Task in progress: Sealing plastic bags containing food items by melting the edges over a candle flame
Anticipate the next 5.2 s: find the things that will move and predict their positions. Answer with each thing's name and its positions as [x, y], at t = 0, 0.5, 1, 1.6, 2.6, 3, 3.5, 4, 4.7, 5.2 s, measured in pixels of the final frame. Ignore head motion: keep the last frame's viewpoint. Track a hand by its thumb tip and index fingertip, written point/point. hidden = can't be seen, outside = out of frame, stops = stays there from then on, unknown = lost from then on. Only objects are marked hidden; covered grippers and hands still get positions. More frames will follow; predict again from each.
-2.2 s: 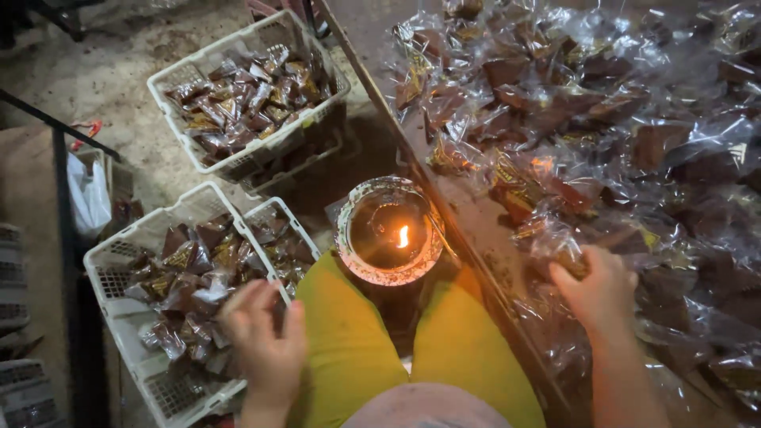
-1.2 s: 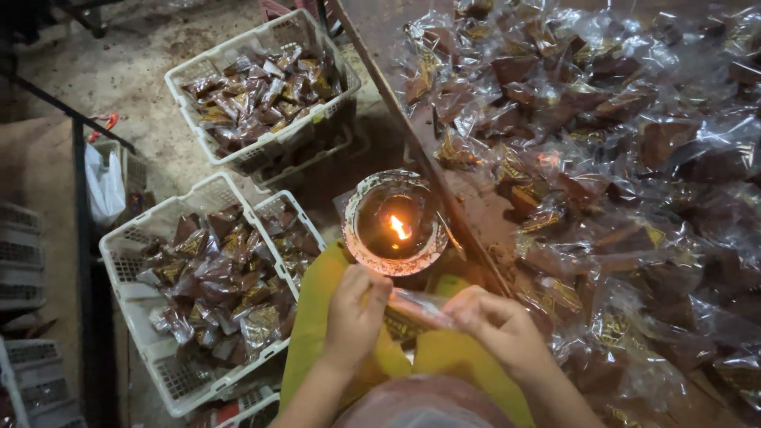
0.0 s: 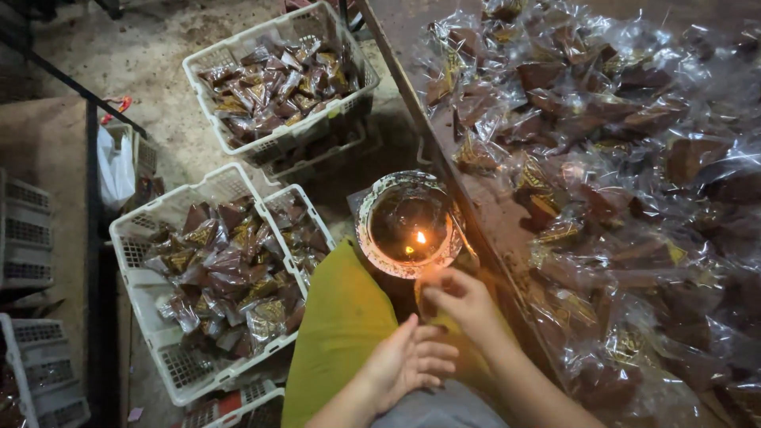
clear bag of brown food: [430, 297] [421, 328] hidden hidden hidden hidden hidden hidden hidden hidden
clear bag of brown food: hidden hidden [553, 257] [502, 340] [450, 317] [485, 320] [449, 305] [443, 303] [428, 260] [435, 287]
left hand: [415, 316]/[445, 329] [419, 312]/[430, 313] [422, 314]/[438, 299] [487, 341]/[484, 341] [450, 341]/[461, 317] [456, 320]/[445, 331] [413, 306]/[414, 301] [443, 305]/[457, 308] [396, 277]/[403, 288] [426, 318]/[441, 340]
right hand: [425, 290]/[423, 285] [465, 311]/[488, 313] [552, 272]/[553, 257] [516, 299]/[512, 326] [468, 313]/[471, 323] [531, 274]/[541, 293] [485, 304]/[481, 326] [442, 319]/[455, 265] [436, 269]/[433, 269] [434, 284]/[433, 285]

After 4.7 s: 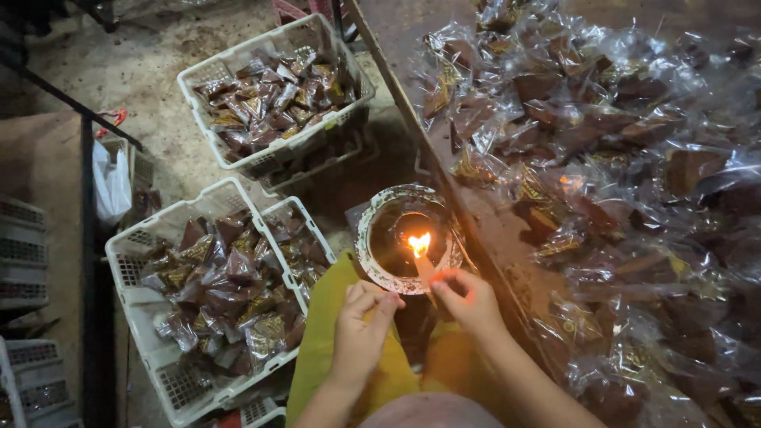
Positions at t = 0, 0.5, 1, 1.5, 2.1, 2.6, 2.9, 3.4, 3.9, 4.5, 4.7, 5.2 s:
clear bag of brown food: [428, 279] [436, 306] [426, 357] [206, 231] stops
clear bag of brown food: [575, 321] [575, 321] [575, 321] [580, 342] [522, 376] [472, 399] [478, 357] [455, 332] [432, 326] [435, 292] [431, 320] [262, 292]
left hand: [397, 298]/[403, 308] [427, 335]/[443, 358] [418, 321]/[440, 319] [386, 299]/[418, 309] [445, 331]/[480, 344] [470, 368]/[477, 368] [451, 334]/[445, 352] [456, 351]/[453, 309] [410, 299]/[415, 306] [425, 327]/[449, 338] [421, 311]/[437, 297] [348, 297]/[391, 303]
right hand: [436, 286]/[434, 286] [435, 301]/[434, 301] [495, 346]/[482, 349] [569, 380]/[572, 354] [497, 396]/[505, 372] [479, 336]/[480, 346] [531, 302]/[530, 303] [470, 314]/[455, 321] [437, 339]/[440, 308] [440, 313]/[442, 284] [433, 337]/[435, 335] [566, 272]/[573, 244]

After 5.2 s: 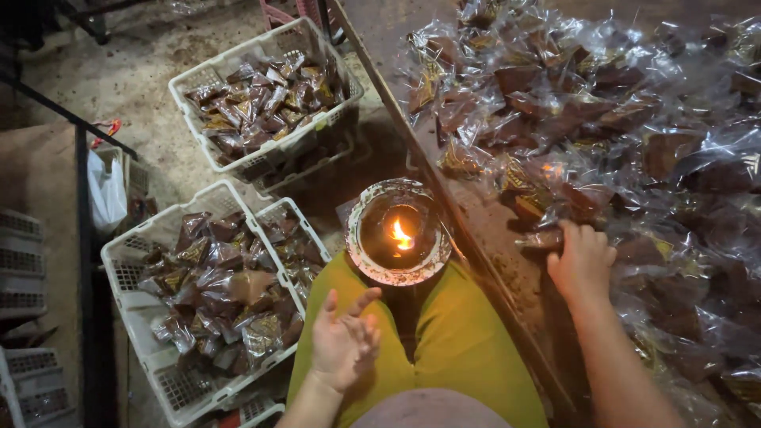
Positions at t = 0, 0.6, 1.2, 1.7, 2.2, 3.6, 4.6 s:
clear bag of brown food: [542, 238] [451, 315] [417, 313] [417, 308] [417, 292] hidden hidden
clear bag of brown food: hidden hidden hidden hidden hidden [478, 345] [412, 288]
left hand: [337, 290]/[378, 293] [437, 322]/[430, 299] [400, 294]/[400, 288] [408, 297]/[413, 298] [426, 321]/[418, 305] [481, 347]/[476, 296] [394, 303]/[391, 296]
right hand: [551, 259]/[558, 231] [480, 297]/[494, 280] [449, 305]/[434, 315] [419, 320]/[426, 292] [426, 293]/[422, 288] [482, 325]/[477, 321] [414, 265]/[418, 272]

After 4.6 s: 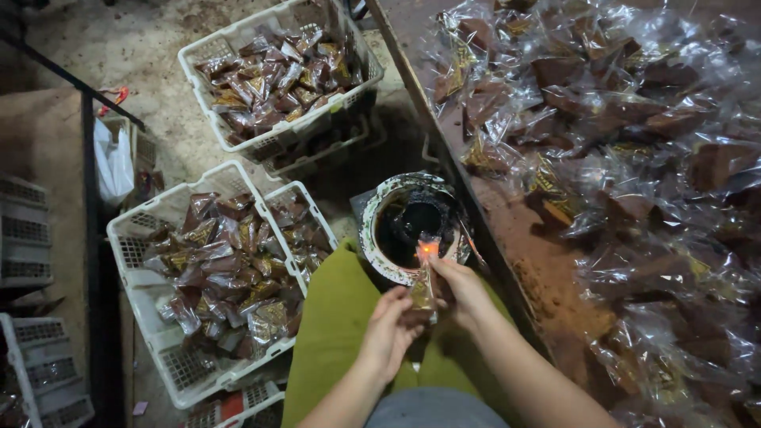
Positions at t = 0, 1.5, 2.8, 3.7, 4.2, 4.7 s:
clear bag of brown food: hidden [588, 318] [486, 355] [433, 278] [428, 303] [251, 243]
left hand: [407, 300]/[403, 292] [501, 323]/[502, 284] [479, 327]/[443, 340] [444, 306]/[446, 308] [415, 317]/[409, 287] [406, 302]/[398, 272]
right hand: [430, 261]/[433, 269] [610, 298]/[610, 297] [503, 370]/[491, 330] [432, 265]/[434, 265] [455, 301]/[475, 279] [572, 308]/[550, 295]

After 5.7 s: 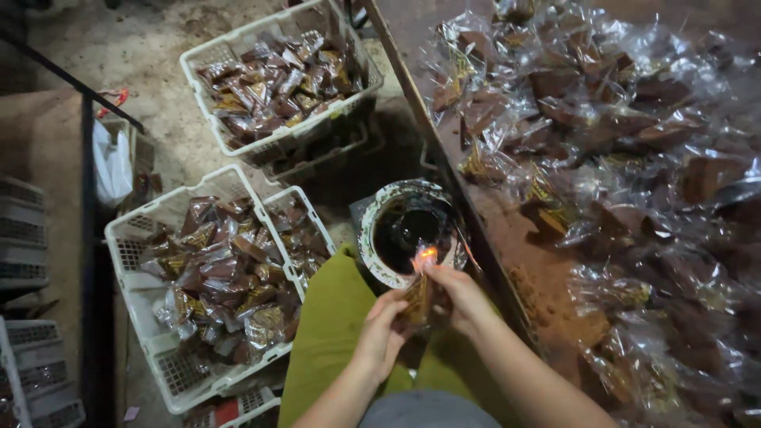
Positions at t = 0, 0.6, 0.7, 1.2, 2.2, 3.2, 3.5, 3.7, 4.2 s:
clear bag of brown food: [422, 291] [248, 294] [228, 281] stops
clear bag of brown food: hidden [574, 238] [589, 246] [506, 326] [458, 325] [412, 309] [428, 347] hidden hidden
clear bag with yellow label: [548, 210] [548, 210] [548, 210] [548, 210] [548, 210] [548, 210] [548, 210] [548, 210] [600, 249]
left hand: [403, 304]/[400, 295] [315, 271]/[347, 277] [330, 277]/[366, 283] [505, 362]/[500, 315] [444, 336]/[434, 291] [430, 319]/[399, 271] [424, 330]/[420, 286] [364, 346]/[373, 321] [311, 307]/[337, 296]
right hand: [425, 269]/[418, 270] [558, 248]/[560, 233] [585, 248]/[586, 236] [530, 311]/[532, 312] [482, 318]/[480, 335] [426, 306]/[442, 318] [434, 313]/[434, 341] [489, 292]/[487, 297] [592, 261]/[606, 240]

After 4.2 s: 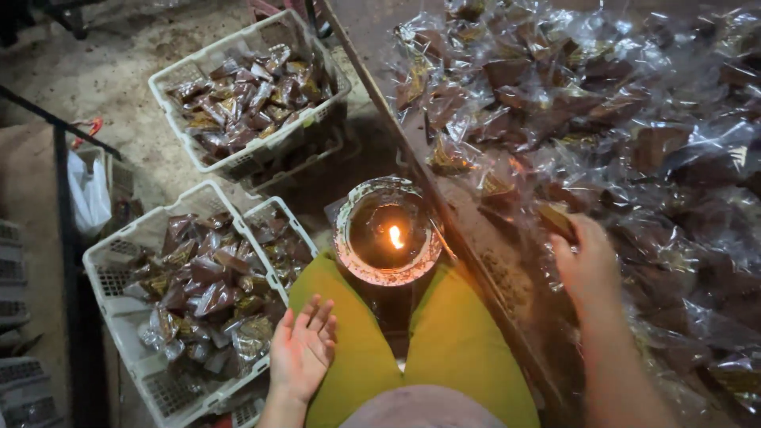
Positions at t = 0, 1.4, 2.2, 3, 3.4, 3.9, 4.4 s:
clear bag with yellow label: [554, 222] [501, 333] [478, 356] [457, 366] [467, 391] [446, 328] [455, 330]
brown food slice: hidden [513, 227] [510, 223] [528, 371] [490, 403] [562, 342] hidden
left hand: [291, 312]/[316, 299] [471, 337]/[503, 302] [441, 343]/[464, 324] [444, 369]/[462, 332] [445, 368]/[476, 359] [412, 307]/[445, 307] [394, 297]/[450, 309]
right hand: [555, 237]/[566, 215] [587, 323]/[592, 292] [504, 229]/[520, 228] [525, 400]/[495, 359] [482, 419]/[459, 415] [542, 339]/[539, 307] [566, 332]/[557, 318]

